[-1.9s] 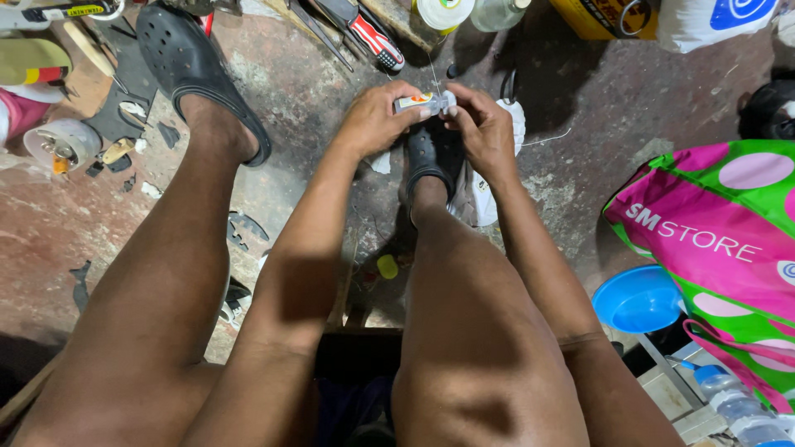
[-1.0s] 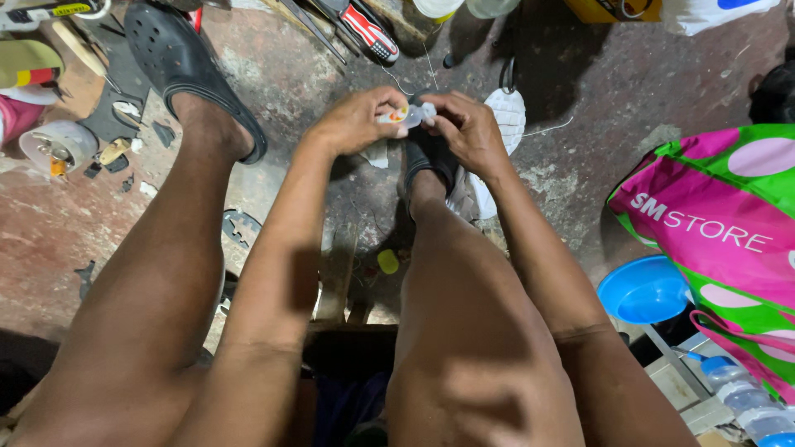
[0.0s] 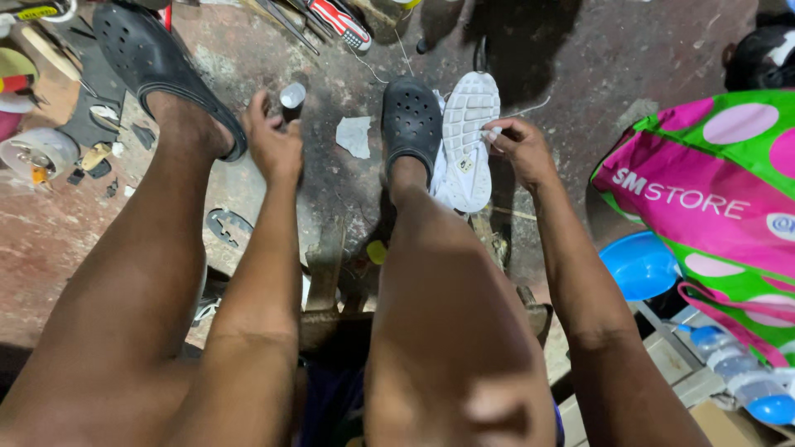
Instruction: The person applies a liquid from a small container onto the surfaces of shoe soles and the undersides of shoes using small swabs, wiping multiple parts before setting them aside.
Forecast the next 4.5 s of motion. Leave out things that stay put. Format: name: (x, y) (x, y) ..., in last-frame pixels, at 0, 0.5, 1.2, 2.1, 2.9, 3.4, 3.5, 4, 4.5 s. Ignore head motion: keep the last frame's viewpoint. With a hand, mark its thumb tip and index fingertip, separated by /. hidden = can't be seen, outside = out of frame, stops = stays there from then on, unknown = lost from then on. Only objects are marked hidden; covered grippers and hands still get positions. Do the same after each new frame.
white cotton swab: (492, 134) (579, 161) hidden outside outside outside outside outside outside
white shoe sole: (471, 140) (556, 206) hidden hidden hidden hidden hidden hidden outside
left hand: (297, 125)/(265, 94) (310, 105)/(283, 75) outside outside outside outside outside outside outside
right hand: (489, 134)/(487, 127) (577, 160)/(572, 151) unknown

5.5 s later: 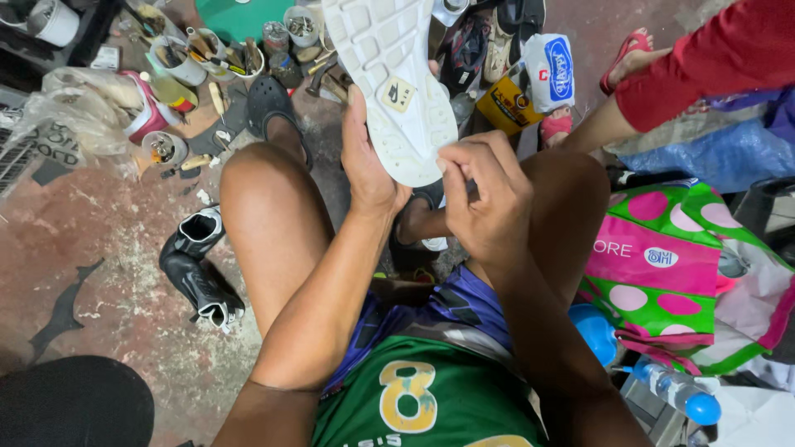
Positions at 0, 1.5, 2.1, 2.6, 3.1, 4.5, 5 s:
white cotton swab: (441, 161) (416, 166) (419, 144) (469, 129) (457, 139) (425, 175) (413, 198)
white shoe sole: (391, 68) (401, 68) (413, 68) (411, 65) (415, 61) (423, 79) (413, 88)
left hand: (348, 82)/(406, 54) (360, 89)/(419, 61) (378, 97)/(430, 75) (373, 92)/(421, 66) (411, 85)/(398, 57) (392, 101)/(423, 64) (368, 99)/(432, 69)
right hand: (446, 162)/(447, 153) (424, 166)/(422, 154) (427, 142)/(427, 136) (465, 122)/(468, 124) (456, 140)/(463, 137) (432, 179)/(427, 170) (422, 199)/(411, 184)

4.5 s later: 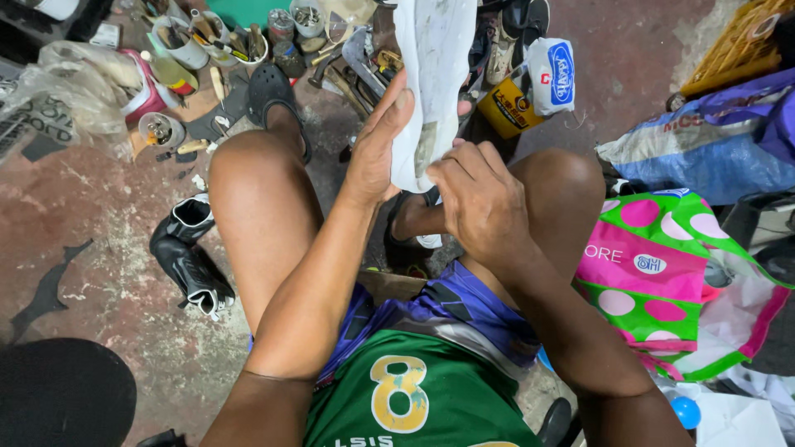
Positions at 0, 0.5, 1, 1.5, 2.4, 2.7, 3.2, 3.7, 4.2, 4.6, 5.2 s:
white cotton swab: (430, 173) (417, 195) (414, 147) (402, 157) hidden hidden hidden hidden hidden hidden hidden
white shoe sole: (431, 77) (420, 85) (435, 89) (432, 93) (421, 167) (424, 160) (418, 152) (410, 148) (412, 158) (412, 163) (406, 150)
left hand: (400, 97)/(431, 61) (376, 95)/(439, 67) (388, 107)/(448, 92) (376, 78)/(419, 48) (388, 95)/(447, 95) (385, 89)/(455, 98) (378, 80)/(447, 81) (369, 65)/(446, 68) (376, 77)/(450, 92) (380, 79)/(453, 92) (367, 68)/(436, 67)
right hand: (436, 177)/(432, 167) (426, 196)/(416, 180) (427, 149)/(419, 145) (413, 158)/(408, 153) (431, 82)/(439, 81) (470, 72)/(469, 66) (470, 128)/(463, 120) (437, 192)/(425, 188) (471, 55)/(467, 47) (452, 75)/(452, 78) (402, 168)/(398, 169)

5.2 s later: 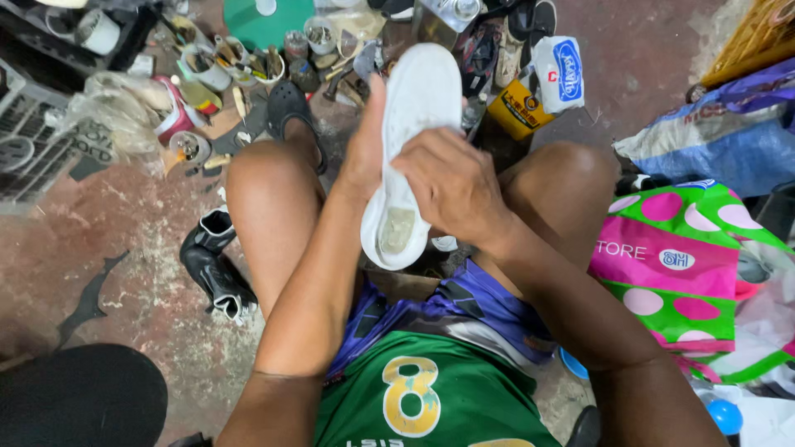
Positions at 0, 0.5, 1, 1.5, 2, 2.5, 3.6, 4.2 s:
white cotton swab: hidden hidden (484, 148) (408, 208) (501, 82) (482, 83) (500, 95) (483, 109)
white shoe sole: (410, 151) (398, 139) (428, 131) (428, 133) (444, 150) (434, 145) (144, 213) (297, 301)
left hand: (370, 74)/(437, 71) (342, 66)/(421, 56) (397, 80)/(402, 64) (396, 94)/(455, 80) (431, 149)/(451, 89) (436, 147)/(455, 83) (164, 209)/(141, 195) (307, 290)/(286, 281)
right hand: (403, 166)/(399, 167) (421, 193)/(404, 185) (489, 157)/(490, 150) (409, 209)/(412, 204) (504, 78)/(507, 66) (492, 78)/(491, 78) (506, 102)/(510, 103) (487, 113)/(484, 106)

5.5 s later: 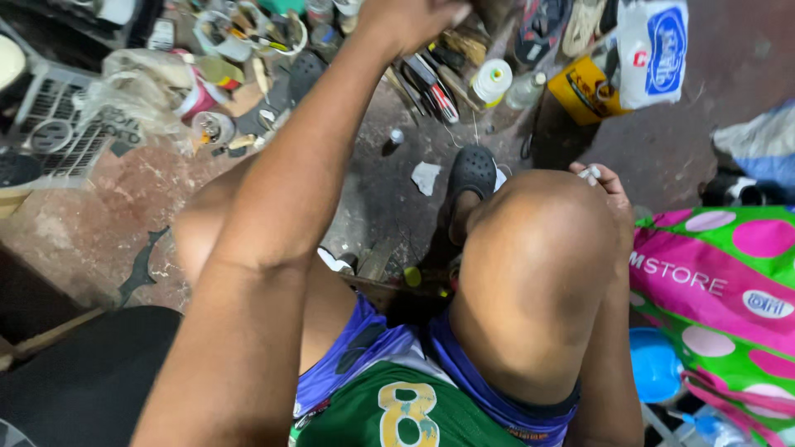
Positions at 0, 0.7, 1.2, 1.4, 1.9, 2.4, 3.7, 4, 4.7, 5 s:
small clear bottle: (394, 140) (391, 139) (459, 124) (461, 127) (458, 128) (454, 128) (329, 149) hidden hidden hidden
white cotton swab: (589, 175) (497, 159) (476, 117) (476, 122) (473, 126) (468, 125) hidden hidden hidden hidden
black and gray sneaker: (196, 246) (196, 246) (196, 246) (196, 246) (196, 246) (196, 246) (196, 246) (196, 246) (200, 220) (223, 220)
left hand: (446, 28)/(425, 26) (399, 146)/(389, 131) (465, 137)/(458, 120) (467, 140)/(464, 120) (466, 139)/(462, 124) (463, 137)/(460, 125) (348, 41)/(369, 30) (107, 106)/(133, 104) (231, 198)/(224, 196) (264, 196)/(243, 204)
right hand: (591, 178)/(593, 167) (497, 158)/(497, 154) (478, 119)/(477, 114) (478, 122)/(477, 118) (474, 126)/(471, 121) (471, 126)/(468, 121) (487, 231)/(485, 223) (506, 288)/(504, 280) (573, 282)/(570, 275) (596, 275)/(591, 267)

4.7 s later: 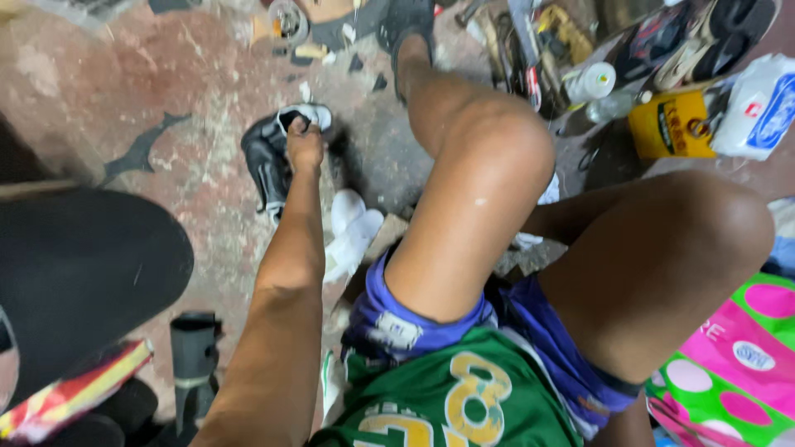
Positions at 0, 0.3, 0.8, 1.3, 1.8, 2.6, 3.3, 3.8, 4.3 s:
white cotton swab: hidden hidden hidden outside outside outside outside outside (777, 148)
black and gray sneaker: (286, 127) (295, 137) (306, 93) outside outside (760, 96) (766, 118) (730, 103) (734, 88)
left hand: (316, 115)/(308, 112) (339, 127)/(312, 129) (308, 100)/(306, 93) (624, 95)/(655, 60) (765, 13)/outside (672, 103)/(698, 69) (682, 129)/(709, 105) (653, 98)/(678, 68) (673, 89)/(699, 62)
right hand: (625, 294)/(622, 287) (651, 292)/(645, 285) (724, 248)/(719, 238) outside outside outside outside outside (774, 164)/outside

